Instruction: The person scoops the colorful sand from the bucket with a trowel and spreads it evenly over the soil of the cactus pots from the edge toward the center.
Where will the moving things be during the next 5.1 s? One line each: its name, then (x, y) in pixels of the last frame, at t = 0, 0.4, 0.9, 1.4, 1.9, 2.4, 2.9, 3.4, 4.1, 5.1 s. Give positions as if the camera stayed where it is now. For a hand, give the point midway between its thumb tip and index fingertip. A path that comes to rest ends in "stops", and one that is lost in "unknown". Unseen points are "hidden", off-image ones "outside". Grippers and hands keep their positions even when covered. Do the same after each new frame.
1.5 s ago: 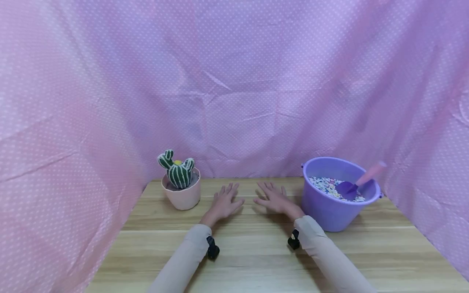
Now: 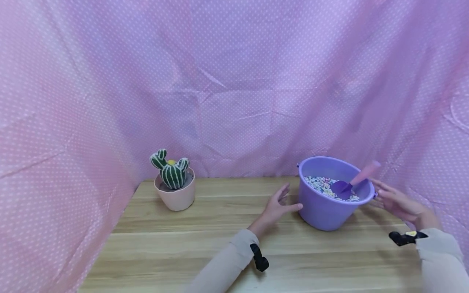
purple plastic bucket: (333, 196) (333, 196) (320, 195) (281, 188) (259, 185) (259, 185) (255, 183) (249, 182) (245, 182) (245, 182)
left hand: (295, 195) (300, 203) (293, 191) (254, 183) (233, 180) (231, 180) (228, 179) (222, 179) (216, 178) (220, 164)

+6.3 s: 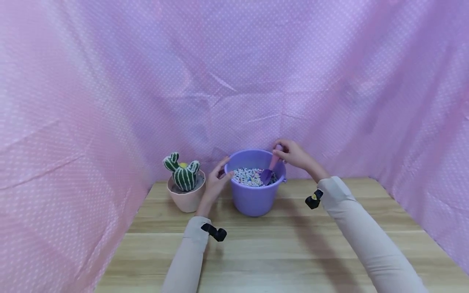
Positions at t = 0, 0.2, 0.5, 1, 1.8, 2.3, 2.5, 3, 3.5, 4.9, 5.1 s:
purple trowel with pink handle: (271, 167) (269, 170) (273, 171) (275, 171) (276, 168) (274, 164) (270, 161) (261, 161) stops
right hand: (273, 151) (272, 152) (273, 154) (278, 152) (282, 154) (286, 146) (283, 144) (273, 149) (271, 150) (269, 159) (269, 158)

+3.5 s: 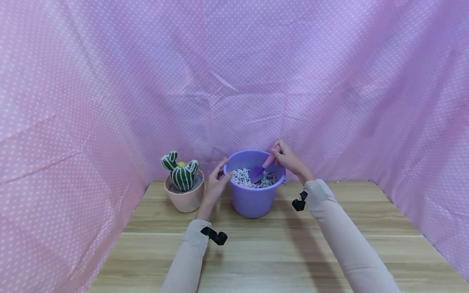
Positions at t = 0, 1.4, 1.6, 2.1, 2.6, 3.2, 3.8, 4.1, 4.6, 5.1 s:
right hand: (271, 152) (269, 160) (270, 159) (272, 160) stops

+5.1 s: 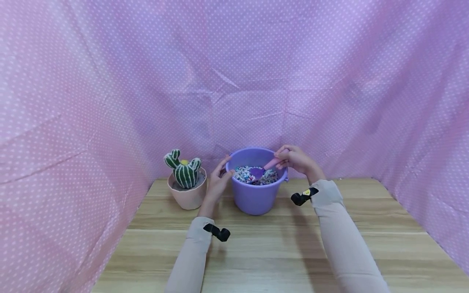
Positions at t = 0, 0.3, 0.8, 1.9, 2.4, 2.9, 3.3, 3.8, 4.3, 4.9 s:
purple trowel with pink handle: (267, 166) (267, 166) (267, 165) (271, 165) (273, 164) (274, 163) (274, 163) (272, 159) (262, 154) (230, 162)
left hand: (230, 164) (230, 164) (230, 165) (230, 165) (230, 165) (233, 165) (233, 165) (219, 165) (185, 171) (165, 178)
right hand: (275, 157) (275, 156) (277, 156) (283, 156) (285, 155) (285, 155) (288, 155) (283, 151) (274, 145) (242, 152)

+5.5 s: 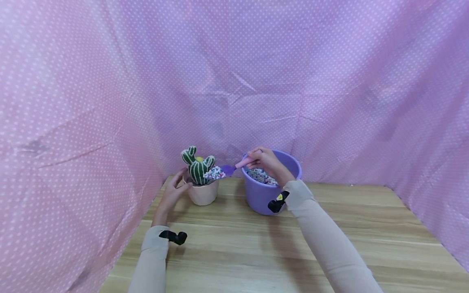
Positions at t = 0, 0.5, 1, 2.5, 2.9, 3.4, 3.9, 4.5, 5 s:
right hand: (246, 156) (243, 155) (240, 156) stops

